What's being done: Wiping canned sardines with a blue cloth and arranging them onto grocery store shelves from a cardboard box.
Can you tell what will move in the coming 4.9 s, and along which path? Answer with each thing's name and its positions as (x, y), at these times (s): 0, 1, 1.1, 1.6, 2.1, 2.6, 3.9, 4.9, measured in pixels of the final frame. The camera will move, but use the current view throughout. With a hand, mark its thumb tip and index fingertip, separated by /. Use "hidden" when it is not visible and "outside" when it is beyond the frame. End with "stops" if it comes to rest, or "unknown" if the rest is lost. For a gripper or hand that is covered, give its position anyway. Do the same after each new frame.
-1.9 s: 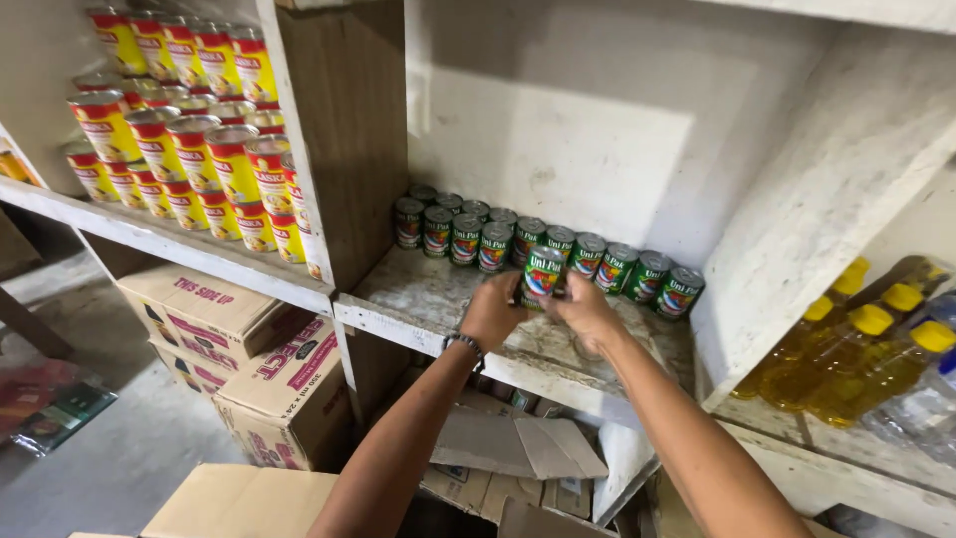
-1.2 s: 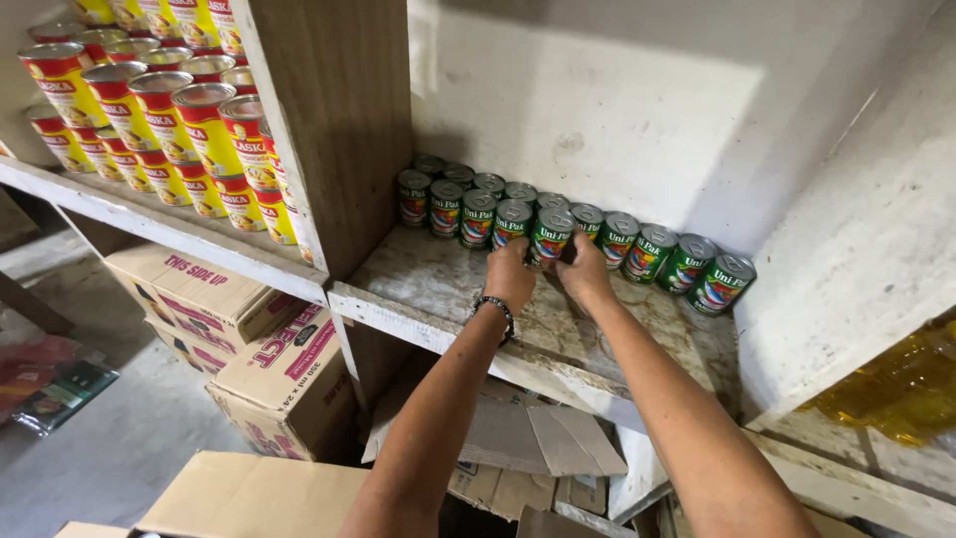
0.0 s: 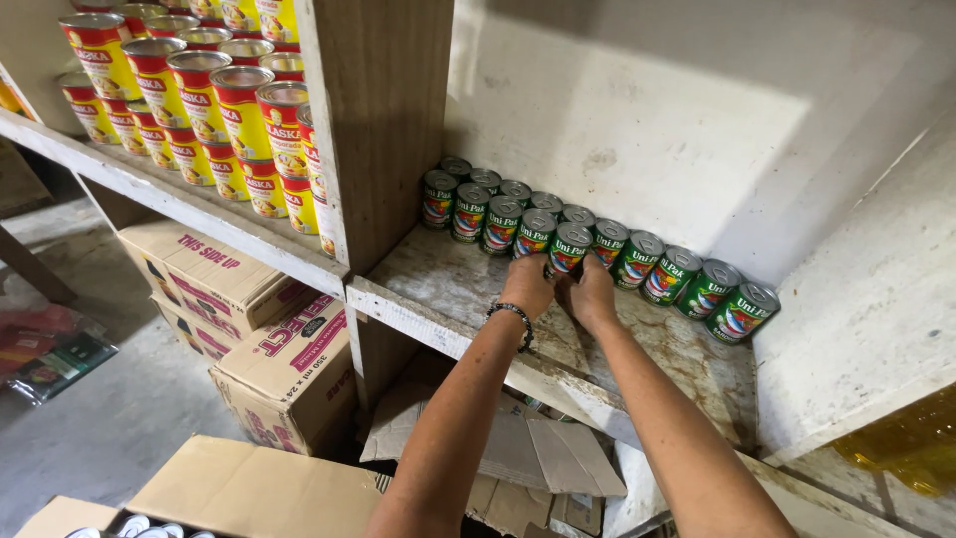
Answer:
left hand: (552, 279)/(551, 266) (579, 454)/(593, 406) outside outside outside outside outside/(275, 534) outside
right hand: (548, 276)/(569, 271) (637, 537)/(637, 493) outside outside outside outside outside outside

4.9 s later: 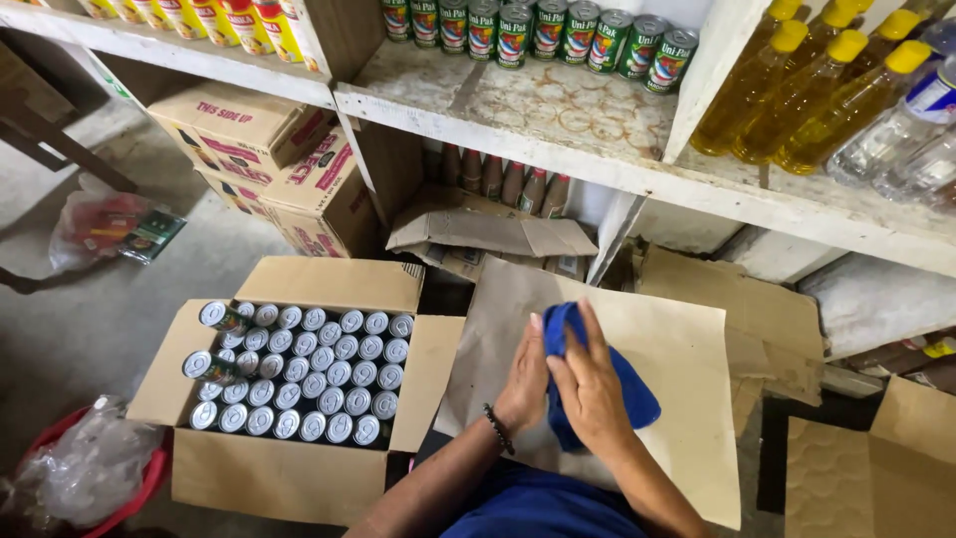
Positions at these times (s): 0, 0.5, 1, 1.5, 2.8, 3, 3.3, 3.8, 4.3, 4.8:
green Uni-Pak sardine can: (465, 319) (562, 343) (555, 328) (560, 325) (594, 326) (608, 329) (604, 321) (594, 302) (583, 293) (560, 308)
blue cloth: (597, 381) (579, 374) (584, 369) (604, 358) (613, 364) (627, 363) (620, 355) (609, 333) (597, 320) (579, 336)
left hand: (533, 320)/(562, 334) (536, 315)/(567, 326) (526, 294)/(553, 322) (531, 284)/(564, 303) (596, 306)/(608, 298) (596, 304)/(612, 298) (586, 289)/(615, 299) (579, 273)/(603, 279) (562, 271)/(590, 275) (540, 287)/(567, 295)
right hand: (551, 360)/(558, 316) (600, 333)/(565, 329) (573, 352)/(564, 333) (634, 327)/(627, 316) (620, 337)/(614, 331) (648, 321)/(627, 309) (636, 320)/(631, 296) (615, 319)/(623, 285) (609, 309)/(607, 287) (589, 317)/(583, 305)

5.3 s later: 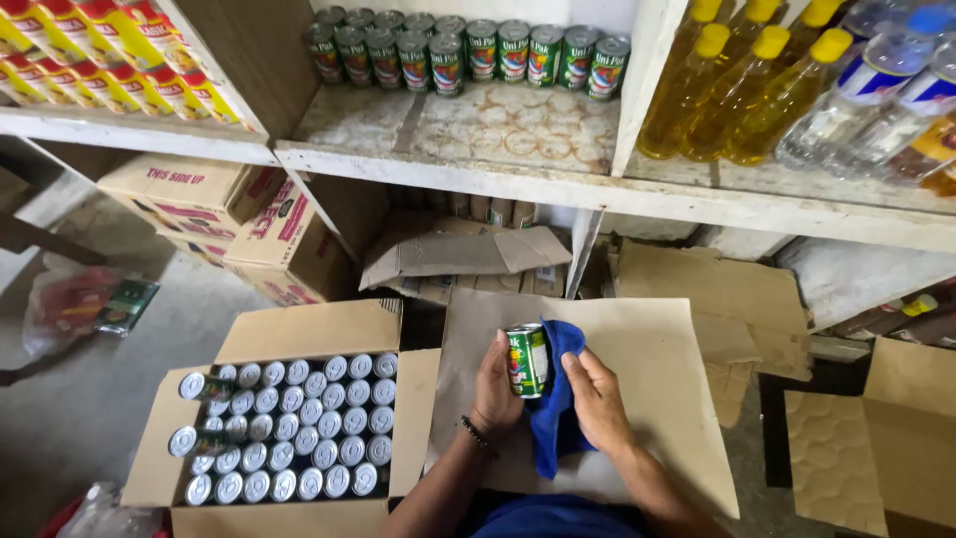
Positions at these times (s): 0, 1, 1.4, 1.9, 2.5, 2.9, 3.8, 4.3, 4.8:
green Uni-Pak sardine can: (527, 360) (517, 351) (524, 354) (524, 345) (514, 337) (500, 322) (526, 334) (514, 310) (514, 309)
blue cloth: (557, 396) (580, 362) (575, 388) (572, 402) (564, 384) (562, 396) (577, 373) (561, 377) (573, 382)
left hand: (501, 332)/(527, 333) (487, 324)/(512, 321) (494, 326)/(514, 319) (508, 323)/(518, 315) (511, 320)/(532, 318) (470, 294)/(506, 292) (512, 306)/(536, 327) (479, 286)/(515, 296) (498, 289)/(515, 294)
right hand: (567, 360)/(566, 374) (558, 296)/(561, 299) (580, 335)/(572, 320) (540, 365)/(536, 360) (533, 348)/(525, 344) (582, 379)/(572, 376) (540, 360)/(538, 326) (561, 347)/(556, 366) (533, 357)/(530, 327)

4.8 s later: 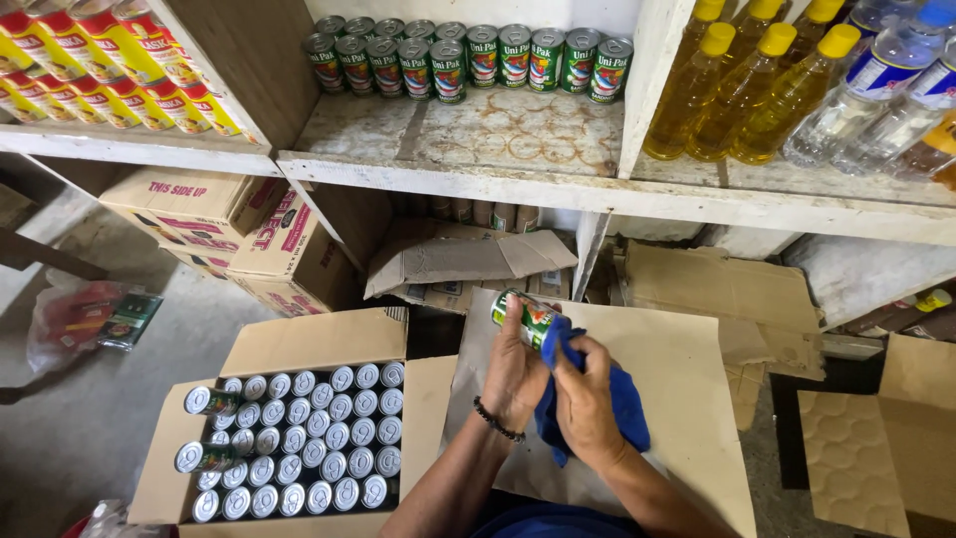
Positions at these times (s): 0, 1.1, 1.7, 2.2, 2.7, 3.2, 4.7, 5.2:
green Uni-Pak sardine can: (527, 321) (533, 319) (537, 326) (540, 315) (535, 313) (540, 319) (558, 357) (562, 355)
blue cloth: (592, 395) (582, 396) (578, 439) (572, 408) (568, 401) (571, 402) (586, 407) (602, 413)
left hand: (510, 302)/(527, 306) (518, 300)/(531, 303) (534, 323)/(528, 292) (523, 302)/(539, 296) (526, 300)/(534, 300) (534, 305)/(532, 302) (577, 384)/(574, 336) (575, 367)/(564, 325)
right hand: (549, 369)/(544, 339) (567, 366)/(568, 332) (583, 373)/(559, 372) (585, 353)/(582, 327) (572, 364)/(554, 339) (581, 362)/(577, 329) (589, 386)/(555, 367) (586, 387)/(583, 352)

